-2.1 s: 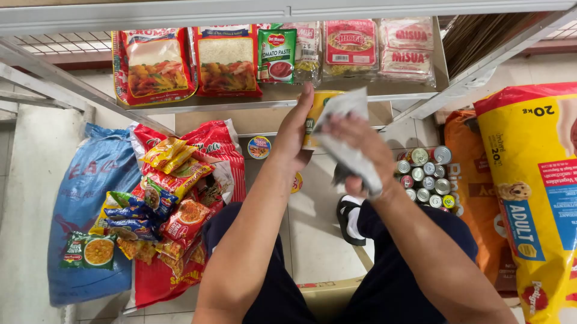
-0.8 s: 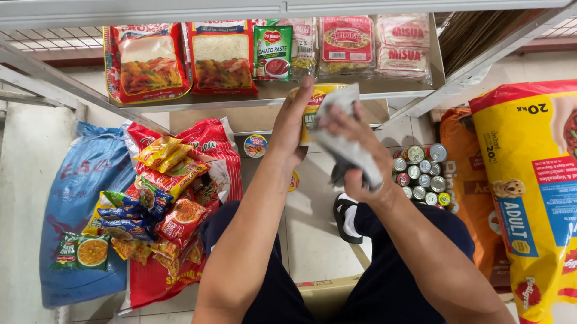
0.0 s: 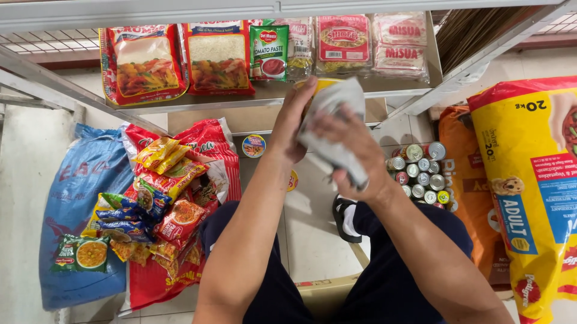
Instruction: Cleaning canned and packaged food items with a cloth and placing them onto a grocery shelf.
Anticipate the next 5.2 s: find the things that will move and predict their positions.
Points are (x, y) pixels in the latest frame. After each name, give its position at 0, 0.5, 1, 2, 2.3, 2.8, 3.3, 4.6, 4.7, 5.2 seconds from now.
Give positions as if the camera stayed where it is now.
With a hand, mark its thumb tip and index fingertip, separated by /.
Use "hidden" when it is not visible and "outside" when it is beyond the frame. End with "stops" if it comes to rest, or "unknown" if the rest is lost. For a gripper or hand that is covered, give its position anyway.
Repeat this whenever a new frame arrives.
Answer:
yellow Batchoy noodle cup: (323, 90) (322, 99) (321, 101) (324, 113) (327, 107) (325, 98) (318, 109) (319, 102) (322, 103) (312, 115)
grey and white cloth: (335, 131) (355, 147) (381, 133) (359, 123) (381, 145) (342, 141) (347, 129) (350, 149) (366, 147) (345, 131)
left hand: (310, 82)/(317, 84) (306, 83)/(308, 77) (302, 85)/(315, 73) (308, 86)/(319, 80) (302, 84)/(312, 81) (315, 88)/(333, 94) (304, 84)/(332, 86) (302, 84)/(318, 82) (300, 89)/(315, 86) (299, 84)/(330, 90)
right hand: (335, 166)/(317, 130) (371, 171)/(340, 137) (444, 137)/(394, 121) (365, 155)/(341, 105) (447, 134)/(402, 124) (346, 190)/(319, 143) (347, 163)/(323, 129) (350, 169)/(330, 144) (386, 160)/(361, 129) (344, 155)/(331, 121)

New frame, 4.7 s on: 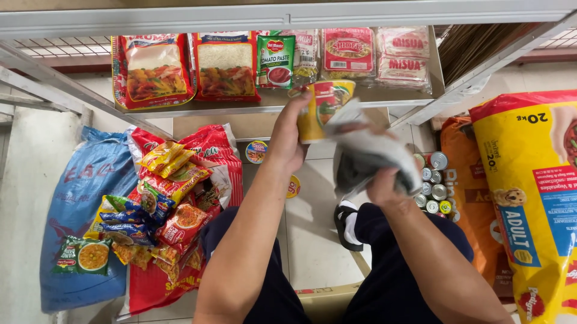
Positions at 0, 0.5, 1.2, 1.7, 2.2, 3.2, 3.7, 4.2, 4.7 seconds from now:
yellow Batchoy noodle cup: (325, 109) (314, 121) (330, 116) (324, 111) (331, 118) (327, 107) (321, 104) (327, 109) (317, 104)
grey and white cloth: (368, 153) (348, 137) (389, 134) (356, 148) (381, 158) (374, 158) (348, 143) (366, 163) (349, 134)
left hand: (304, 95)/(318, 93) (302, 91)/(332, 97) (317, 103)/(323, 87) (319, 102)/(320, 96) (323, 103)/(311, 90) (306, 95)/(319, 87) (303, 93)/(316, 93) (309, 93)/(319, 89) (317, 94)/(322, 93)
right hand: (388, 166)/(363, 135) (346, 161)/(333, 127) (432, 139)/(415, 121) (351, 164)/(333, 141) (429, 144)/(399, 128) (411, 153)/(382, 132) (352, 169)/(337, 139) (388, 182)/(359, 149) (350, 160)/(335, 127)

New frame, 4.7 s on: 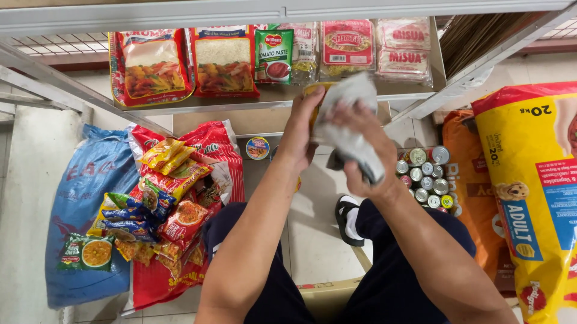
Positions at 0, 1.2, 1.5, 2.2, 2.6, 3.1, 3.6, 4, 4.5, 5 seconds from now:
yellow Batchoy noodle cup: (317, 101) (323, 113) (325, 101) (335, 121) (330, 89) (329, 104) (337, 97) (348, 92) (335, 125) (317, 94)
grey and white cloth: (349, 131) (358, 133) (353, 144) (370, 114) (342, 143) (382, 146) (363, 135) (348, 138) (358, 131) (368, 131)
left hand: (318, 91)/(323, 90) (319, 94)/(321, 86) (320, 94)/(319, 88) (330, 95)/(343, 94) (309, 87)/(328, 84) (336, 111)/(331, 90) (359, 151)/(337, 82) (344, 136)/(333, 85) (339, 142)/(332, 87) (294, 89)/(314, 84)
right hand: (351, 157)/(335, 124) (360, 156)/(338, 121) (353, 166)/(335, 130) (374, 140)/(361, 99) (352, 168)/(340, 126) (429, 148)/(401, 123) (364, 160)/(344, 131) (342, 156)/(333, 125) (347, 149)/(337, 120) (363, 152)/(366, 104)

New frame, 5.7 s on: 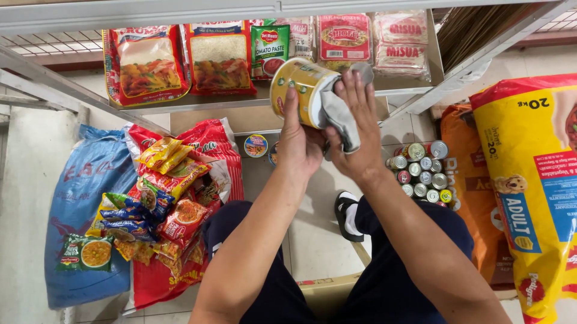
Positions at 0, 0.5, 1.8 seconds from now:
yellow Batchoy noodle cup: (304, 93) (320, 93) (290, 79)
grey and white cloth: (343, 112) (366, 102) (371, 135)
left hand: (286, 94)/(314, 87) (312, 96)/(325, 84) (314, 103)/(275, 71)
right hand: (324, 126)/(334, 86) (364, 99)/(368, 65) (422, 96)/(401, 94)

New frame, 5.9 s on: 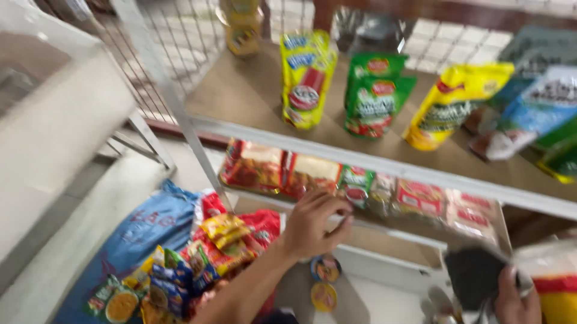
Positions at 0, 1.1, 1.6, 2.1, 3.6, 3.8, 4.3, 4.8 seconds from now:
grey and white cloth: (478, 277) hidden hidden hidden outside (473, 317) (466, 305) (438, 307)
yellow Spicy Bulalo noodle cup: (324, 297) (324, 297) (324, 297) (317, 295) (420, 276) (427, 280) (424, 280) (406, 253)
left hand: (339, 207)/(336, 201) (315, 285)/(299, 254) (304, 306)/(290, 303) (316, 296)/(308, 301) (389, 232)/(414, 235) (394, 234)/(419, 238) (396, 233)/(416, 239) (402, 237)/(410, 237)

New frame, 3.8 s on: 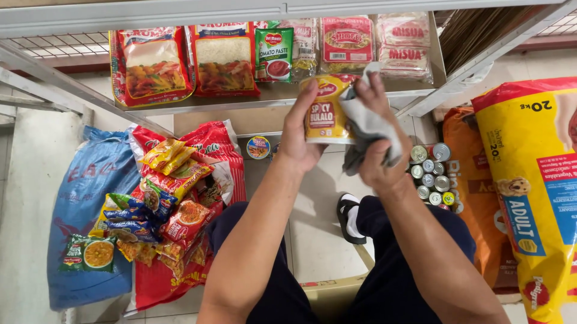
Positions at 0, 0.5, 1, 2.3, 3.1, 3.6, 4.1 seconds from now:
grey and white cloth: (368, 124) (363, 118) (343, 129) (351, 120) (389, 125) (353, 146) (347, 137)
yellow Spicy Bulalo noodle cup: (329, 110) (331, 112) (314, 95) (323, 95) (327, 102) stops
left hand: (308, 86)/(337, 83) (313, 86)/(338, 87) (321, 88)/(335, 89) (313, 91)/(334, 90) (316, 91)/(335, 85) (314, 87)/(336, 89) (309, 86)/(339, 91)
right hand: (373, 151)/(348, 110) (373, 145)/(354, 101) (359, 160)/(334, 128) (372, 151)/(340, 114) (435, 160)/(378, 114) (387, 176)/(341, 142) (376, 168)/(337, 140)

